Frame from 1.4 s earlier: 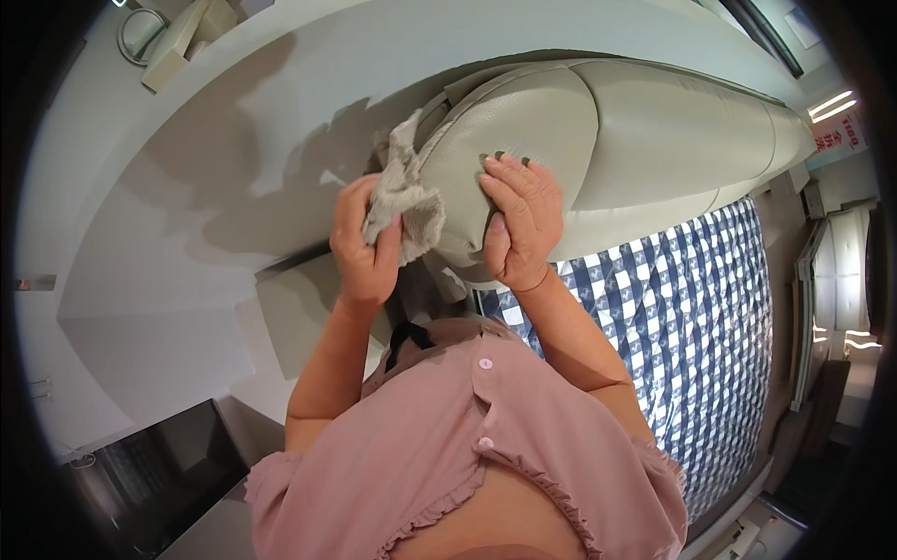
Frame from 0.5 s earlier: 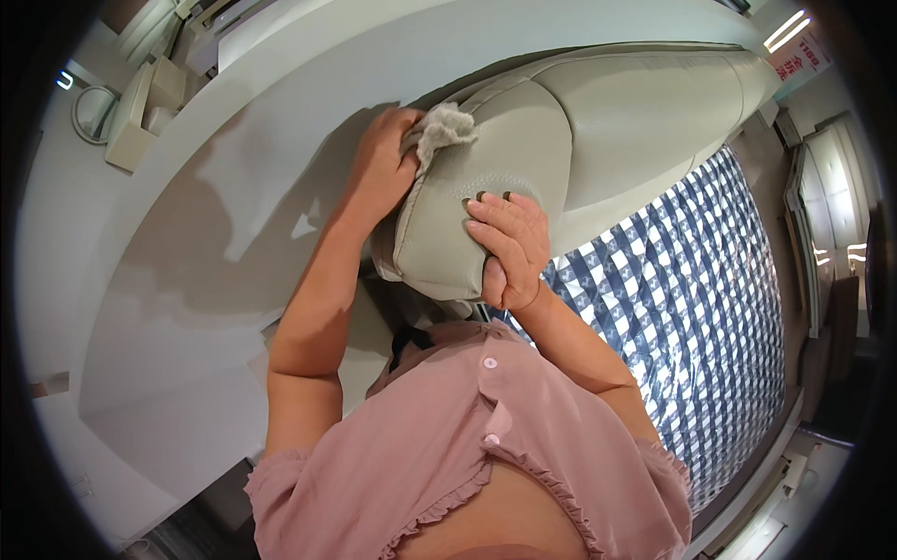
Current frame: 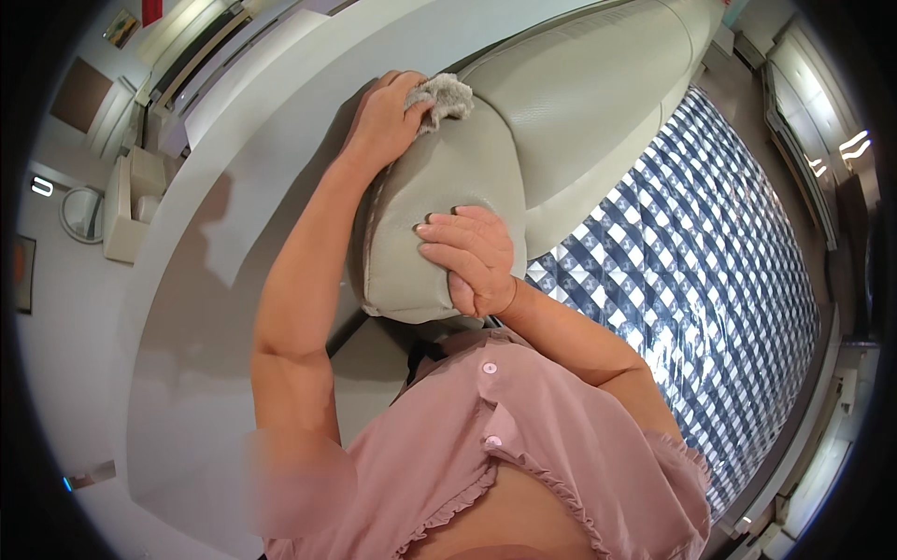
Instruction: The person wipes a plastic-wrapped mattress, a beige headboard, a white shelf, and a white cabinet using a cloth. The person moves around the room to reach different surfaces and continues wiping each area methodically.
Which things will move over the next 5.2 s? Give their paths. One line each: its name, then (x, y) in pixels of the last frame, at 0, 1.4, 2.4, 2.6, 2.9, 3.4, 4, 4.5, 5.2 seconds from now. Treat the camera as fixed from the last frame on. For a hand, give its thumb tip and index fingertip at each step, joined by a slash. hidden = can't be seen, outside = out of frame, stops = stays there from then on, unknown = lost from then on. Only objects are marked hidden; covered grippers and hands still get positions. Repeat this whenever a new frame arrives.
beige cleaning cloth: (443, 98) (393, 306) (419, 373) (401, 394) (393, 424) (363, 471) (379, 473) (353, 532) (311, 534)
left hand: (425, 100)/(421, 81) (379, 313)/(369, 302) (413, 379)/(404, 367) (394, 399)/(391, 386) (381, 431)/(378, 418) (379, 481)/(365, 480) (387, 486)/(382, 484) (359, 536)/(353, 528) (310, 546)/(317, 545)
right hand: (455, 263)/(430, 248) (457, 253)/(435, 242) (484, 229)/(456, 211) (482, 263)/(460, 237) (416, 432)/(374, 419) (398, 465)/(355, 454) (375, 468)/(362, 467) (361, 534)/(340, 526) (299, 522)/(292, 519)

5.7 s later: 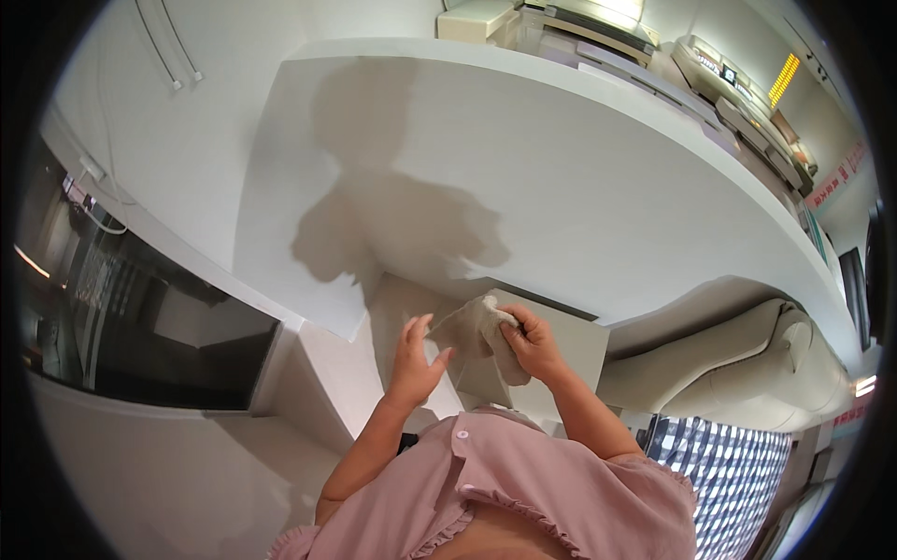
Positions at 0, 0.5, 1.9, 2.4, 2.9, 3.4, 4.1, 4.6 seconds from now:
beige cleaning cloth: (484, 336) (385, 326) (397, 119) (392, 73) outside (451, 40) (456, 57) (434, 52)
left hand: (449, 353)/(434, 320) (377, 325)/(377, 312) (360, 122)/(358, 118) (349, 58)/(351, 47) outside (384, 24)/(386, 29) (430, 74)/(445, 53) (410, 67)/(421, 50)
right hand: (500, 325)/(491, 314) (390, 316)/(383, 284) (449, 121)/(449, 112) (477, 78)/(503, 53) outside (524, 33)/(533, 27) (485, 82)/(483, 60) (459, 75)/(457, 55)

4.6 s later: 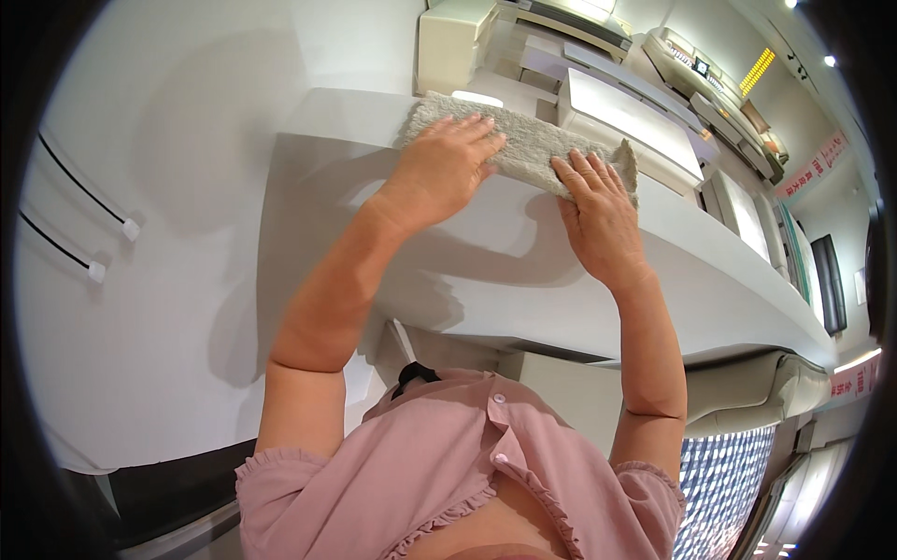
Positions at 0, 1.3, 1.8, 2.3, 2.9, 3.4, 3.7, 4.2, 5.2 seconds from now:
beige cleaning cloth: (524, 147) (397, 119) (564, 162) (666, 209) (680, 214) (680, 215) (680, 215) (678, 204) (683, 194)
left hand: (488, 166)/(501, 136) (348, 152)/(349, 125) (515, 179)/(524, 150) (638, 227)/(646, 197) (658, 241)/(664, 211) (659, 243)/(668, 214) (659, 242)/(666, 213) (646, 207)/(647, 181) (639, 189)/(637, 171)
right hand: (563, 196)/(560, 160) (412, 178)/(417, 146) (590, 213)/(590, 182) (684, 253)/(686, 229) (700, 261)/(703, 238) (703, 263)/(704, 241) (703, 262)/(704, 240) (691, 240)/(692, 227) (685, 241)/(680, 236)

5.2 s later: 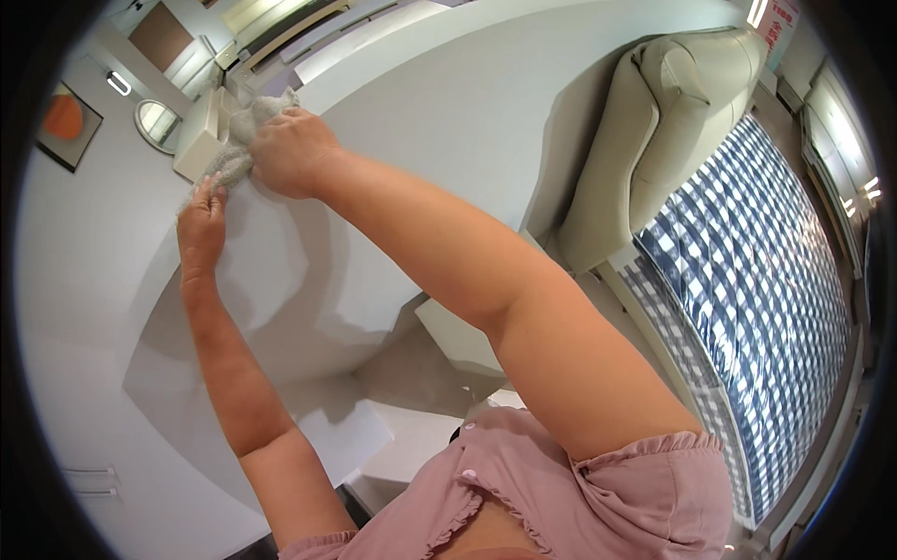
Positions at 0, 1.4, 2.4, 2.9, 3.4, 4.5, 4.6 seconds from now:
beige cleaning cloth: (242, 137) (390, 47) (464, 9) outside outside stops
left hand: (219, 188)/(217, 173) (375, 84)/(359, 71) (451, 40)/(433, 31) (543, 14)/(523, 3) (557, 12)/(540, 1) stops
right hand: (263, 166)/(273, 160) (439, 50)/(429, 38) (510, 24)/(501, 20) (582, 8)/outside (593, 8)/outside stops

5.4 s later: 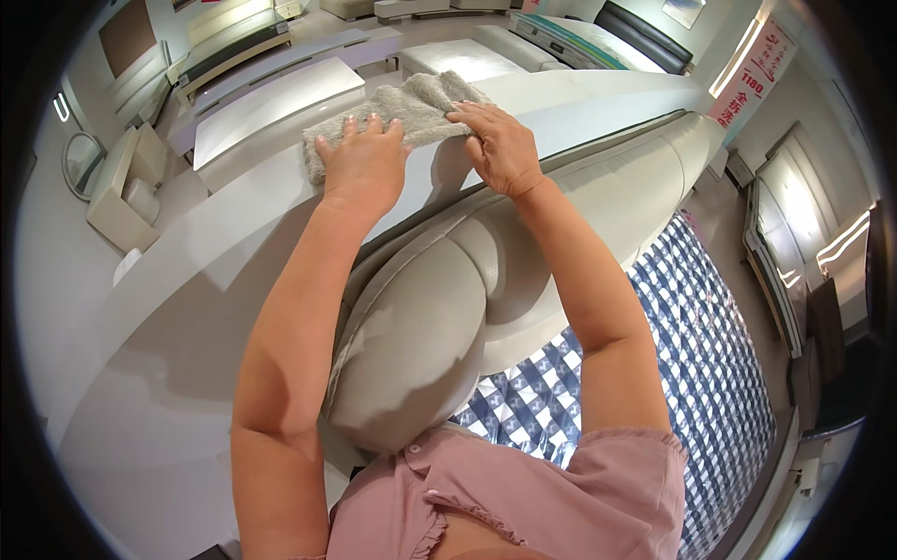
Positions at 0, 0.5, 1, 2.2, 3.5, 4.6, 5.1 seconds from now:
beige cleaning cloth: (406, 112) (470, 90) (510, 80) (554, 76) (448, 107) (257, 197) (260, 369)
left hand: (402, 149)/(391, 128) (468, 121)/(455, 112) (511, 103)/(497, 99) (552, 104)/(550, 101) (460, 150)/(440, 149) (278, 248)/(271, 229) (228, 365)/(243, 366)
right hand: (475, 136)/(453, 116) (525, 115)/(510, 99) (560, 102)/(544, 90) (594, 86)/(583, 83) (493, 120)/(479, 101) (299, 209)/(287, 186) (254, 339)/(248, 336)

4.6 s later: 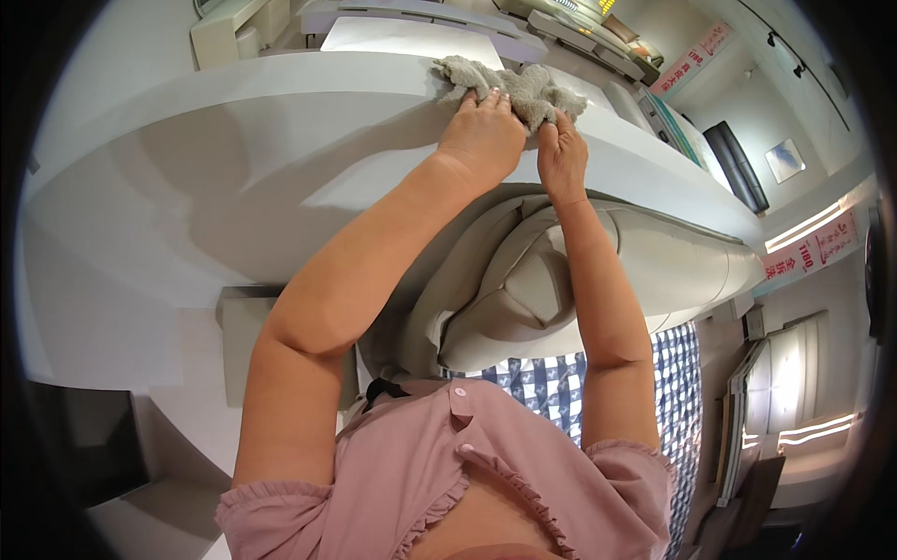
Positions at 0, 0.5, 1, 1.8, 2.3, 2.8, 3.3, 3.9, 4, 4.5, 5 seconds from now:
beige cleaning cloth: (516, 91) (430, 207) (352, 324) (230, 400) (268, 465) (287, 537) outside outside outside outside outside
left hand: (507, 134)/(501, 118) (401, 184)/(395, 199) (318, 307)/(319, 313) (254, 411)/(247, 402) (285, 481)/(260, 480) (292, 544)/(285, 542) outside outside outside outside unknown
right hand: (547, 122)/(537, 102) (465, 176)/(443, 174) (375, 304)/(381, 305) (262, 417)/(259, 401) (284, 448)/(275, 451) (274, 523)/(268, 530) outside outside outside outside unknown

